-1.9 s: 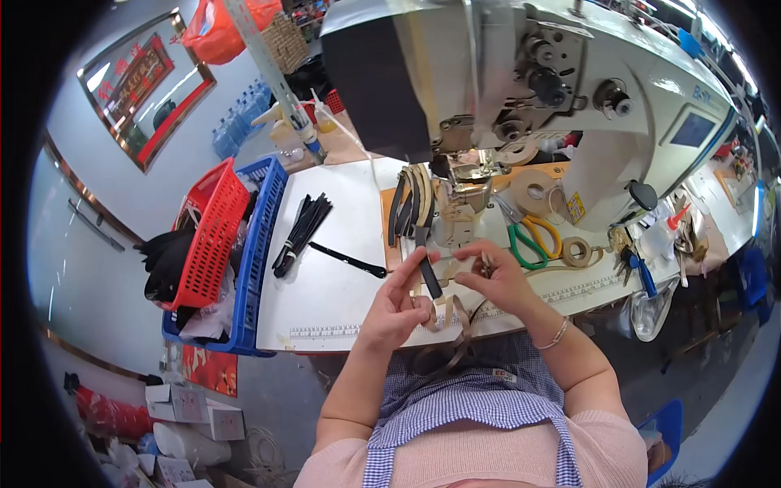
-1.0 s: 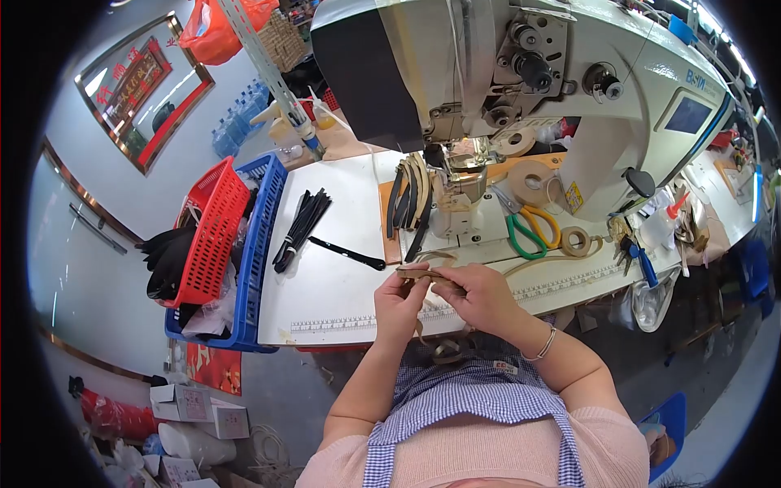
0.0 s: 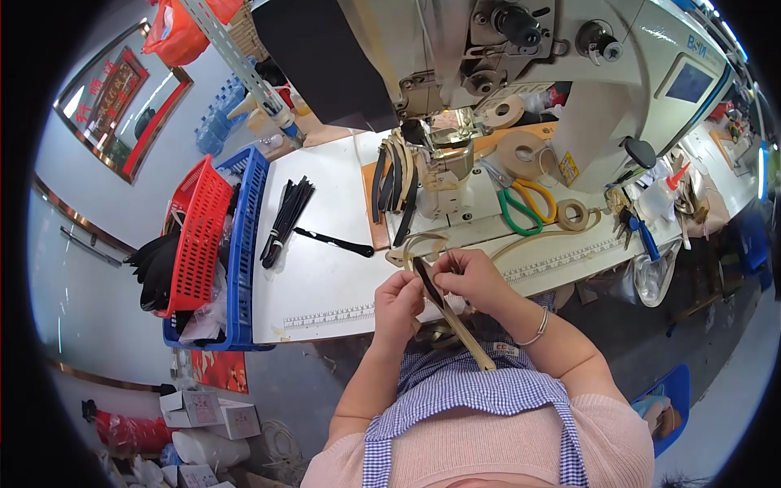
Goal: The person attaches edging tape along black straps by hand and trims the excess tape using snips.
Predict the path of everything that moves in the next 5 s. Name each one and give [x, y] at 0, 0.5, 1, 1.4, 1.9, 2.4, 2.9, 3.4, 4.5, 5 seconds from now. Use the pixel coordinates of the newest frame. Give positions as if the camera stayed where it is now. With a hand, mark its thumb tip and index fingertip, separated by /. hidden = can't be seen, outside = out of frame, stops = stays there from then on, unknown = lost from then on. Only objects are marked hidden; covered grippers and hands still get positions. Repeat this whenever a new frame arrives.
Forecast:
black strap with tan backing: [449, 315] [451, 314] [452, 314] [453, 316] [473, 295] [463, 234] [451, 233] [456, 234] [455, 221] [448, 217]
blue-handled thread snips: [456, 267] [459, 273] [456, 271] [456, 272] [463, 248] [467, 179] [471, 177] [471, 180] [474, 183] [474, 188]
tan tape strip: [437, 332] [432, 329] [434, 331] [434, 329] [425, 324] [422, 273] [426, 265] stops
left hand: [418, 280]/[420, 284] [423, 283]/[425, 286] [422, 283]/[424, 287] [421, 284]/[424, 288] [422, 263]/[423, 261] [415, 164]/[416, 167] [422, 154]/[417, 158] [422, 156]/[419, 158] [417, 153]/[416, 148] [416, 152]/[414, 146]
right hand: [436, 279]/[435, 275] [442, 280]/[440, 278] [441, 282]/[441, 278] [441, 283]/[442, 279] [436, 261]/[441, 263] [437, 174]/[438, 186] [440, 172]/[436, 179] [441, 178]/[437, 180] [442, 180]/[439, 173] [442, 183]/[444, 173]

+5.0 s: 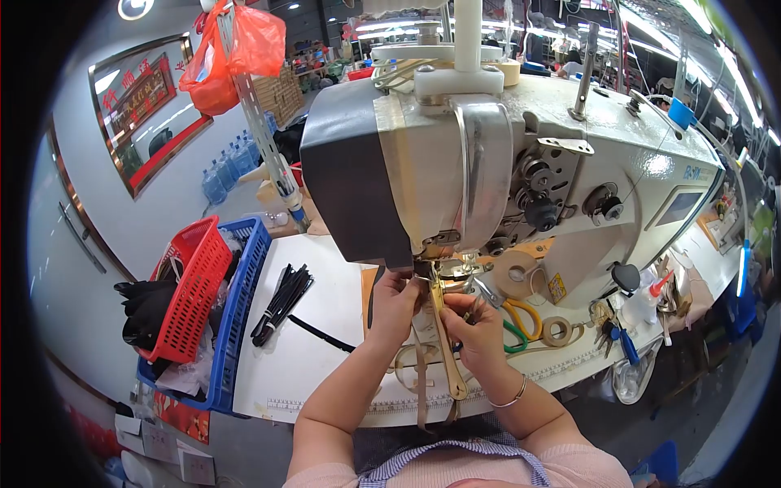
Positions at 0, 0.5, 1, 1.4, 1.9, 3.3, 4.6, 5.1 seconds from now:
black strap with tan backing: [443, 340] [436, 343] [376, 271] [397, 279] hidden hidden hidden hidden
black strap with rounded end: [321, 334] [321, 334] [321, 334] [321, 334] [321, 334] [321, 334] [431, 368] [422, 393]
blue-handled thread snips: [470, 317] [458, 322] [401, 385] [437, 400] [428, 415] [430, 403] [459, 384] [456, 362]
tan tape strip: [421, 378] [418, 395] [362, 395] [369, 402] hidden hidden hidden hidden
tan edging tape strip: [503, 368] [503, 368] [503, 368] [503, 368] [398, 380] [405, 383] [435, 389] [447, 401]
left hand: [420, 276]/[419, 270] [413, 284]/[419, 277] [353, 267]/[353, 257] [395, 298]/[368, 269] [356, 355]/[383, 340] [402, 395]/[406, 380] [427, 372]/[427, 351] [414, 370]/[414, 366]
right hand: [442, 312]/[444, 301] [427, 329]/[427, 319] [376, 375]/[375, 359] [422, 375]/[416, 372] [414, 392]/[406, 399] [417, 379]/[414, 377] [442, 362]/[441, 359] [431, 370]/[427, 365]

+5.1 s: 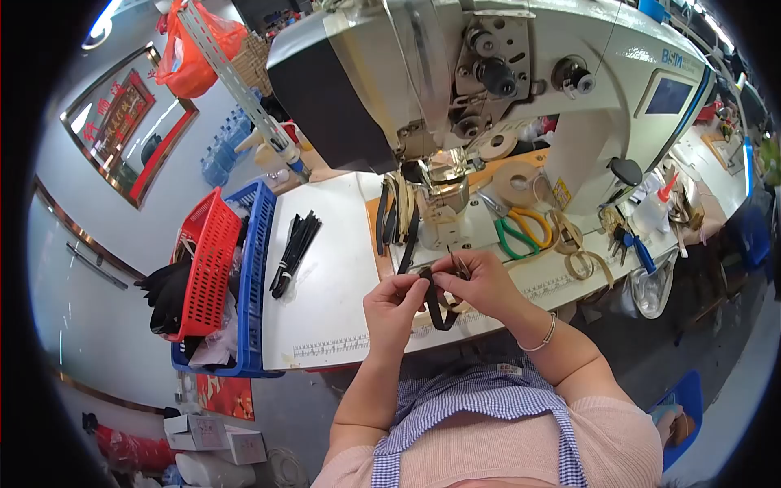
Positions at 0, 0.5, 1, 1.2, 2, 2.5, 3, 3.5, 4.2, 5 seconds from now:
black strap with rounded end: [433, 305] [435, 312] [434, 314] [434, 313] [432, 235] [434, 227] [437, 234] [432, 237] [441, 236] [438, 218]
blue-handled thread snips: [461, 267] [466, 277] [467, 280] [467, 281] [469, 209] [469, 206] [480, 231] [475, 234] [471, 227] [467, 220]
tan edging tape strip: [456, 307] [453, 311] [453, 315] [454, 314] [443, 288] [441, 284] [438, 285] [441, 291] [435, 294] [444, 286]
left hand: [421, 282]/[421, 278] [427, 289]/[426, 284] [427, 292]/[427, 285] [426, 291]/[426, 284] [421, 196]/[418, 200] [420, 192]/[420, 188] [427, 226]/[438, 211] [427, 224]/[433, 213] [434, 232]/[439, 214] [433, 232]/[439, 228]
right hand: [437, 278]/[433, 274] [443, 286]/[437, 282] [443, 289]/[437, 286] [442, 288]/[437, 287] [434, 215]/[449, 207] [437, 211]/[451, 208] [457, 231]/[452, 231] [451, 225]/[444, 228] [446, 230]/[436, 228] [444, 223]/[432, 219]

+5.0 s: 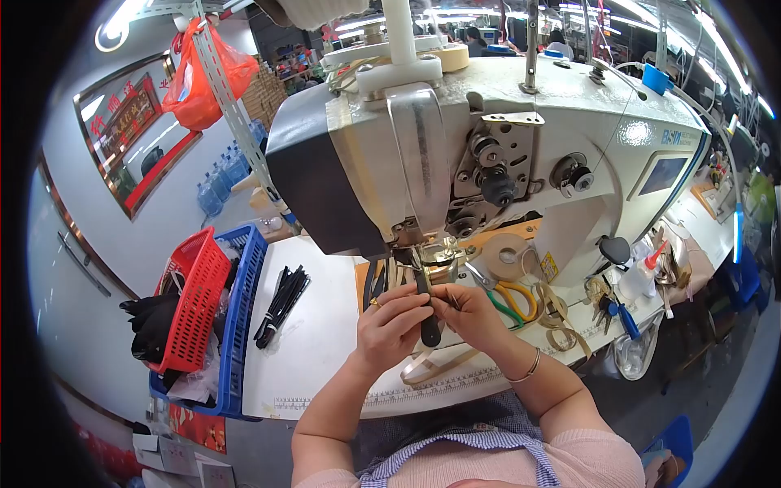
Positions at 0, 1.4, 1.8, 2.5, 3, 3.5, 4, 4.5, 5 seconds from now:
black strap with rounded end: [426, 305] [429, 299] [425, 298] [425, 294] [424, 288] [424, 279] [424, 282] stops
blue-handled thread snips: [454, 301] [450, 317] [450, 314] [454, 320] [454, 308] [449, 297] [453, 297] [453, 297] [442, 300]
tan edging tape strip: [427, 362] [433, 368] [431, 357] [423, 357] [424, 353] [427, 344] [431, 344] stops
left hand: [420, 313]/[426, 310] [426, 331]/[431, 327] [402, 345]/[404, 344] [422, 323]/[430, 308] [419, 315]/[425, 305] [412, 293]/[421, 283] [407, 285]/[415, 281] [406, 285]/[413, 276] [409, 283]/[412, 273]
right hand: [431, 304]/[420, 299] [433, 313]/[421, 309] [436, 315]/[424, 309] [436, 321]/[423, 314] [436, 307]/[422, 304] [430, 295]/[418, 295] [432, 297]/[423, 292] [432, 295]/[423, 291] [426, 299]/[419, 294]

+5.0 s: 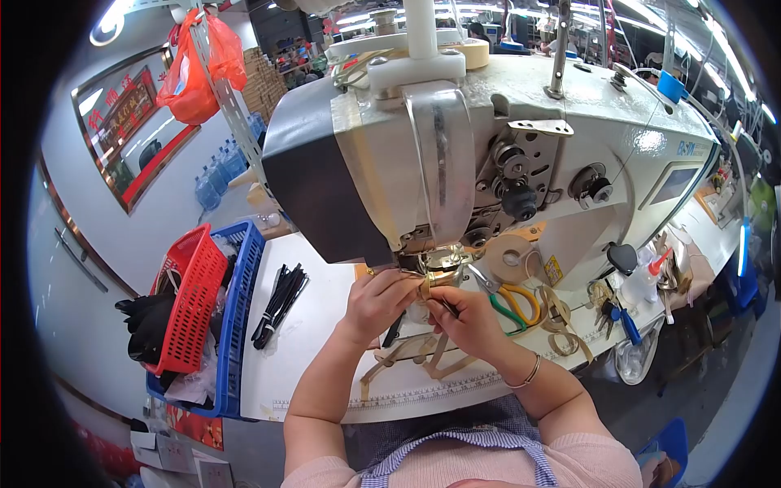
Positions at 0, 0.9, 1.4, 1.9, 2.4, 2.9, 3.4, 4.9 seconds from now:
black strap with rounded end: [423, 288] [419, 287] [413, 288] [415, 289] [412, 307] [426, 300] [429, 300] [431, 293]
left hand: [413, 289]/[417, 279] [411, 286]/[412, 277] [398, 292]/[410, 276] [402, 293]/[412, 275] [410, 307]/[414, 293] [425, 314]/[427, 299] stops

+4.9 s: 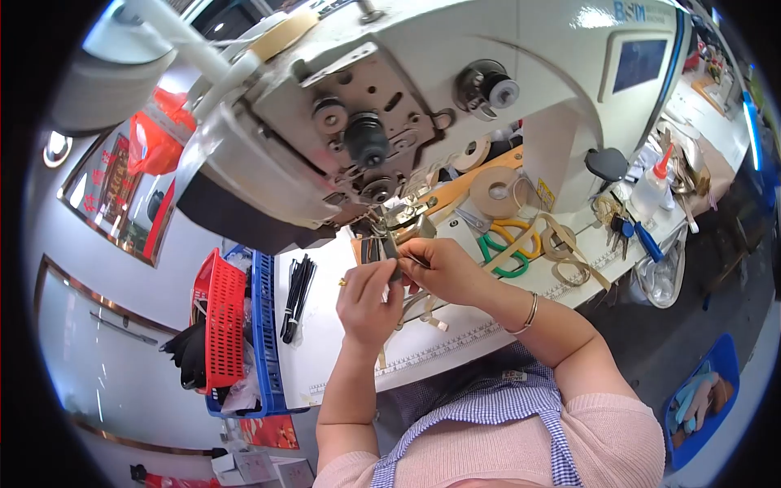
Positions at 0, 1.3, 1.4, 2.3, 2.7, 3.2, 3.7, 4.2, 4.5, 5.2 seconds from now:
black strap with rounded end: [392, 254] [375, 263] [369, 262] [353, 275] [360, 257] hidden hidden hidden hidden hidden
blue-handled thread snips: [417, 260] [433, 259] [449, 263] [400, 316] [436, 295] [456, 338] [478, 383] [499, 428] [678, 326] [534, 261]
tan edging tape strip: [421, 305] [415, 253] [420, 256] [424, 336] [414, 313] [398, 321] stops
small tan tape roll: [571, 271] [571, 271] [571, 271] [571, 271] [571, 271] [551, 249] [559, 257] [557, 244] stops
long tan tape strip: hidden hidden hidden hidden hidden [428, 356] [319, 484] [488, 416] [536, 376] [428, 335]
left hand: [390, 277]/[390, 262] [382, 259]/[373, 245] [381, 255]/[363, 238] [394, 344]/[370, 297] [384, 314]/[373, 270] [324, 391]/[306, 366] [255, 474]/[250, 471] [486, 429]/[489, 405] [426, 408]/[435, 402] [310, 327]/[302, 323]
right hand: [400, 261]/[397, 269] [413, 266]/[408, 258] [437, 269]/[430, 253] [390, 333]/[398, 323] [418, 309]/[423, 300] [544, 282]/[550, 253] [554, 288]/[555, 275] [483, 418]/[476, 420] [689, 299]/[677, 294] [515, 246]/[515, 249]

